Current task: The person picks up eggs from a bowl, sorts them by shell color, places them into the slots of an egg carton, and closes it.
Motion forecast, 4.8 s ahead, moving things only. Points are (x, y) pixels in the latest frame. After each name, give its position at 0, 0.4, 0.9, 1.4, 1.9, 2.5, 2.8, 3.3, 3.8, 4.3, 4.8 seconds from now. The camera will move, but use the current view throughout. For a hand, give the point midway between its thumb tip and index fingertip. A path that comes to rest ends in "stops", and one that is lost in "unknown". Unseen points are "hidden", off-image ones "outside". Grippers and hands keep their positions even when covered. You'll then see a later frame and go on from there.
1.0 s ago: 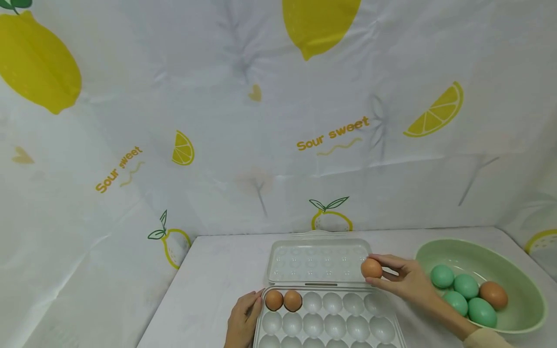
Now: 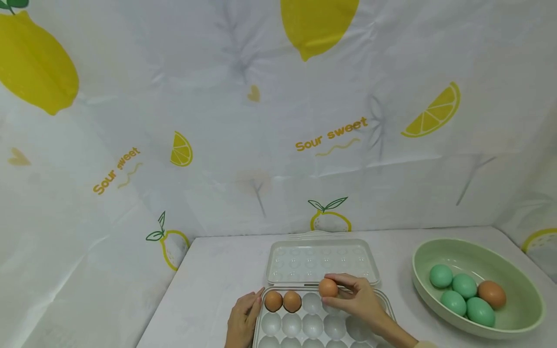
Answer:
brown egg: (328, 288) (315, 293) (312, 298) stops
right hand: (332, 290) (317, 295) (312, 298) (311, 302) (311, 303) (313, 299) (320, 293) (344, 272) (376, 263) (402, 259) (434, 258)

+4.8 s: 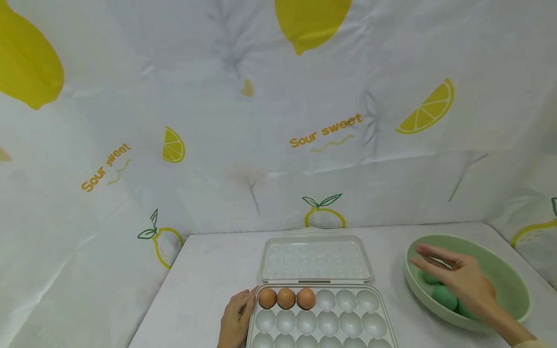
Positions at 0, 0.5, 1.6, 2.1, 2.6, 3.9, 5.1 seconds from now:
brown egg: (488, 287) hidden (482, 290) hidden hidden (437, 256) (388, 259)
right hand: (426, 254) (449, 256) (481, 286) unknown

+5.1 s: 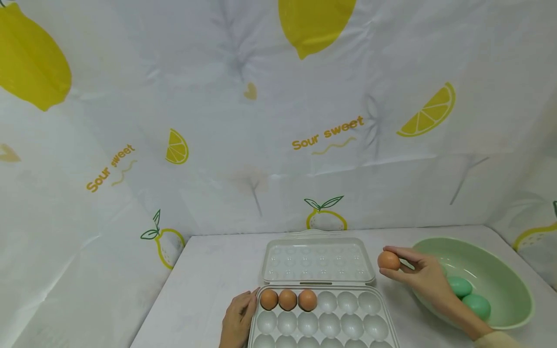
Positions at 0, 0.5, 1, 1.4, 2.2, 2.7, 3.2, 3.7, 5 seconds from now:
brown egg: (389, 261) (364, 272) (343, 281) (331, 289) (327, 299) stops
right hand: (392, 261) (367, 272) (344, 283) (333, 291) (326, 301) (326, 302) (327, 300) (337, 287) (401, 266)

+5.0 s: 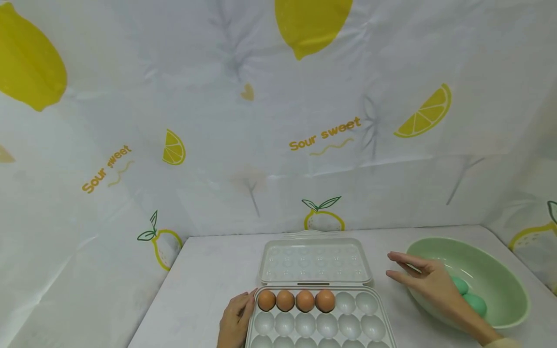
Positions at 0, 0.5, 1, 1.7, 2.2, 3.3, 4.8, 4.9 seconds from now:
green egg: (442, 300) (442, 300) (442, 300) (441, 299) (440, 299) (443, 275) (409, 265) (406, 265)
right hand: (398, 266) (423, 269) (444, 281) (439, 299) (440, 301) (444, 274) (414, 263) (409, 264)

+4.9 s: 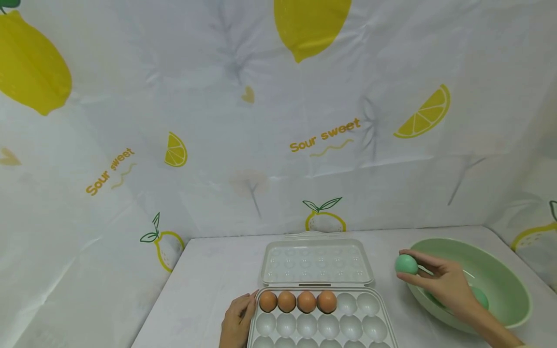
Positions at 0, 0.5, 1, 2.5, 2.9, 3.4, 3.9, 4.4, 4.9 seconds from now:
green egg: (406, 265) (389, 270) (373, 274) (309, 293) (287, 303) (271, 313) (268, 320) (266, 323) (266, 324)
right hand: (410, 264) (393, 269) (376, 273) (309, 295) (287, 305) (271, 314) (266, 322) stops

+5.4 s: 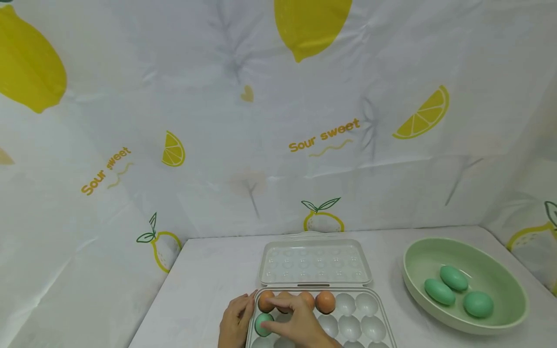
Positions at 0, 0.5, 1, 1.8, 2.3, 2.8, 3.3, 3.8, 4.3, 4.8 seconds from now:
right hand: (269, 314) (279, 308) (298, 292) (347, 274) (380, 265) (416, 266) (435, 272) (435, 283) (435, 292) (434, 282)

